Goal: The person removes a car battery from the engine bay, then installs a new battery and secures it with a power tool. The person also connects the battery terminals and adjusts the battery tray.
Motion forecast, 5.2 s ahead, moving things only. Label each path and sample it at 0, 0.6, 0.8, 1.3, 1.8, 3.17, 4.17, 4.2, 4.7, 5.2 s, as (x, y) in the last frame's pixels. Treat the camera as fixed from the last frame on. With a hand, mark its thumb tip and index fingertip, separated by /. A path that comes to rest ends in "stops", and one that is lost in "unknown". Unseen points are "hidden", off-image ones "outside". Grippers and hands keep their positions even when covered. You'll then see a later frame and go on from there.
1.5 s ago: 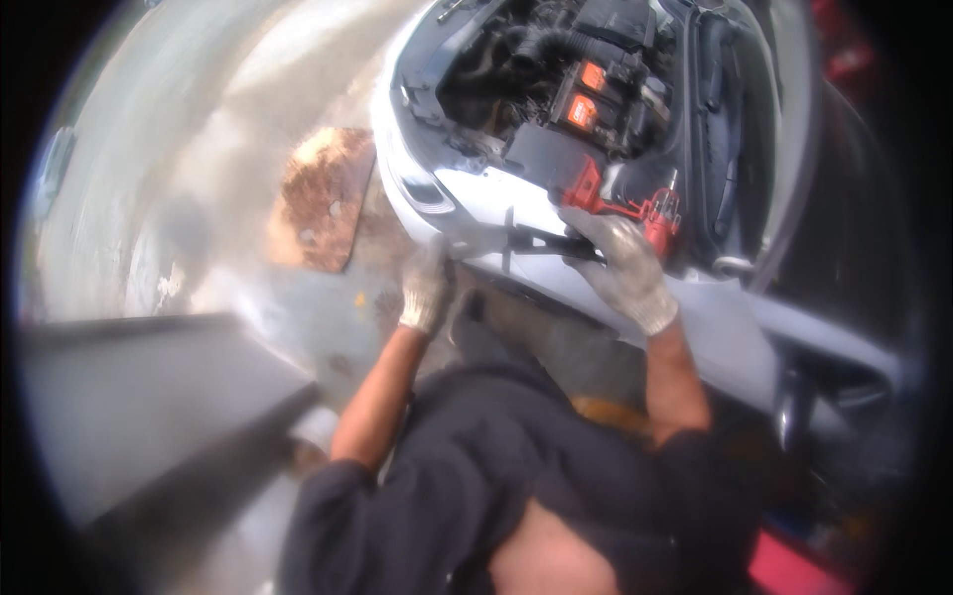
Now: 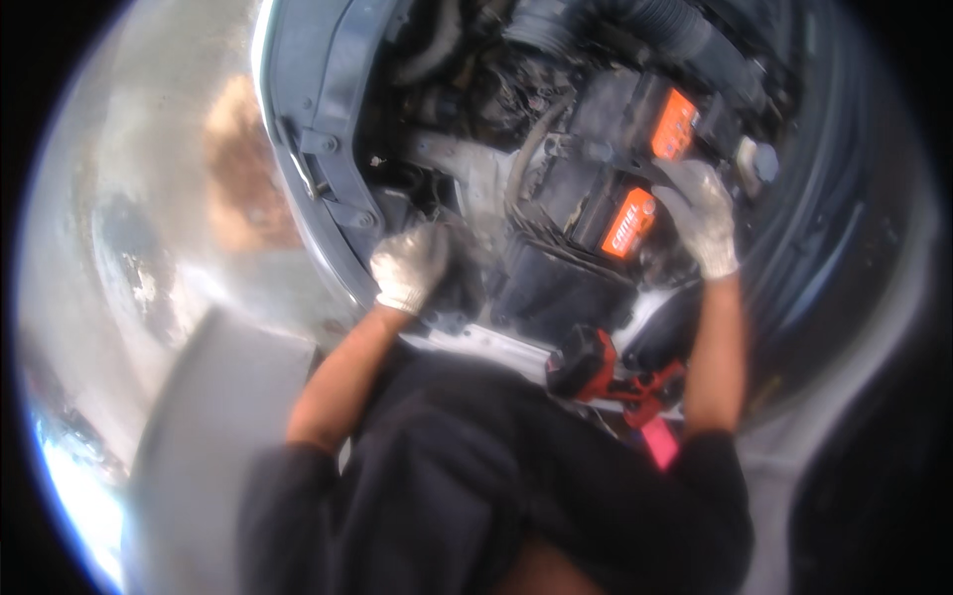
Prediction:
black battery hold-down bracket: (615, 159) (636, 172) (648, 175) (648, 182) (638, 180) (643, 184) (639, 183) (639, 182) (641, 191) (645, 195)
left hand: (441, 231)/(433, 237) (623, 177)/(620, 128) (616, 183)/(613, 140) (600, 176)/(611, 141) (594, 173)/(622, 147) (627, 181)/(653, 166) (634, 187)/(658, 166) (633, 188)/(657, 167) (630, 199)/(663, 185) (639, 202)/(659, 172)
right hand: (664, 191)/(664, 163) (657, 199)/(660, 171) (670, 220)/(685, 197) (669, 254)/(686, 238) (644, 239)/(664, 225) (642, 231)/(660, 225) (637, 243)/(649, 236) (636, 243)/(648, 237) (644, 247)/(653, 246) (662, 241)/(666, 232)

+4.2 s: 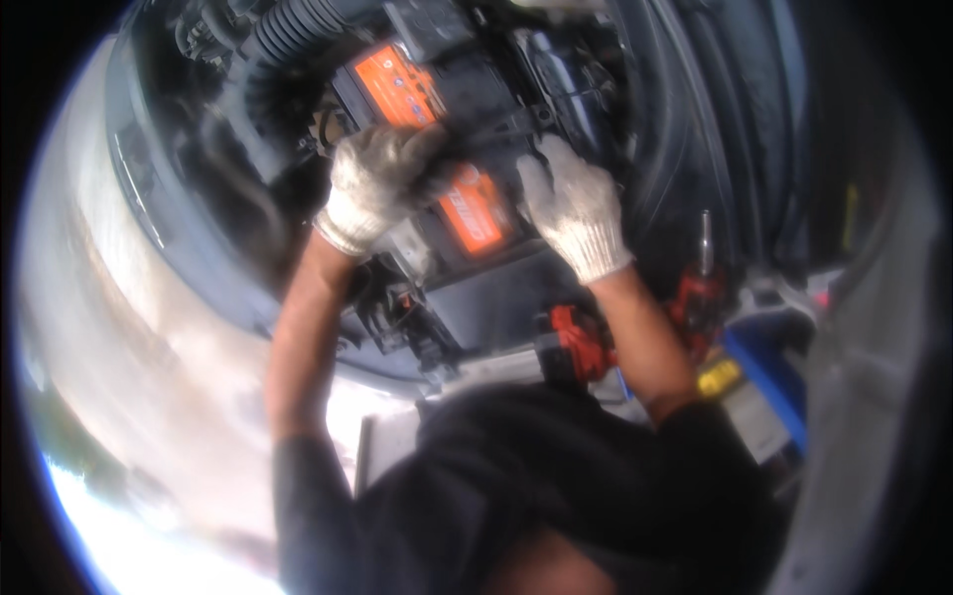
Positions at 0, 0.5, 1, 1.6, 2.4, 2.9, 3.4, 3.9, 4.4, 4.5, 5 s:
black battery hold-down bracket: (460, 146) (467, 151) (474, 150) (451, 153) (455, 149) (402, 176) (404, 178) (439, 150) (454, 146) (456, 146) (467, 150)
left hand: (451, 164)/(439, 128) (459, 176)/(462, 135) (474, 165)/(456, 121) (445, 176)/(384, 147) (460, 171)/(403, 178) (445, 168)/(424, 164) (452, 177)/(406, 162) (445, 180)/(414, 149) (429, 170)/(425, 136) (431, 169)/(428, 136) (461, 173)/(455, 138)
right hand: (539, 185)/(542, 169) (548, 181)/(550, 176) (554, 161)/(547, 149) (564, 155)/(558, 155) (558, 147)/(561, 128) (436, 183)/(397, 167) (446, 162)/(415, 157) (583, 136)/(585, 114) (564, 158)/(562, 147) (564, 158)/(563, 150) (545, 176)/(551, 153)

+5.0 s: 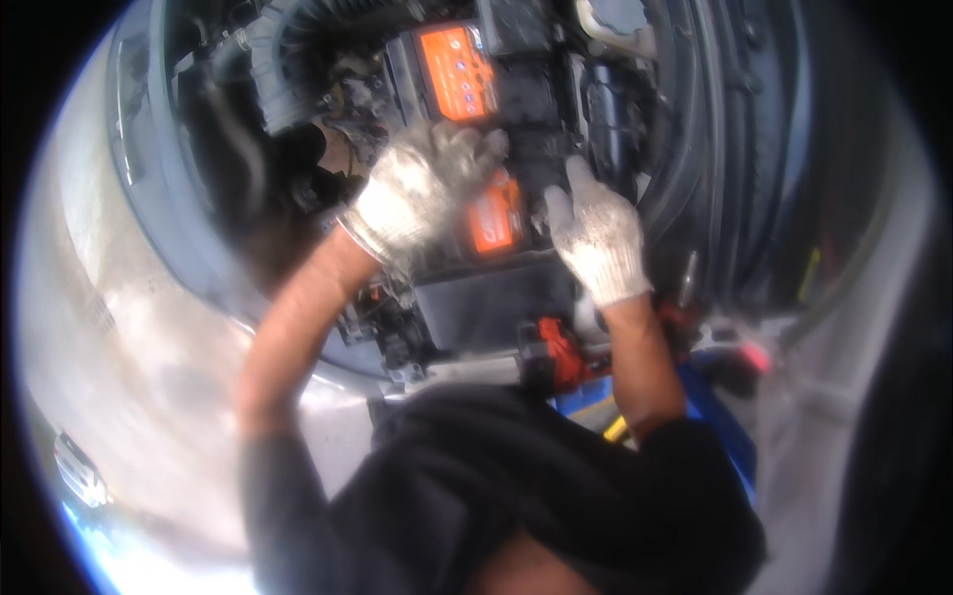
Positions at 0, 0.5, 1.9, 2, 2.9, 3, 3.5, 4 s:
black battery hold-down bracket: (505, 152) (480, 147) stops
left hand: (486, 172)/(493, 137) (529, 225)/(526, 210) (293, 292)/(269, 279) (287, 296)/(264, 287) (309, 287)/(298, 278) (306, 291)/(296, 281) (303, 293)/(298, 285) (306, 298)/(305, 293)
right hand: (559, 193)/(569, 174) (539, 255)/(536, 222) (575, 146)/(581, 144) (574, 141)/(577, 138) (576, 158)/(582, 131) (576, 164)/(581, 133) (583, 164)/(596, 124) (566, 169)/(573, 137)

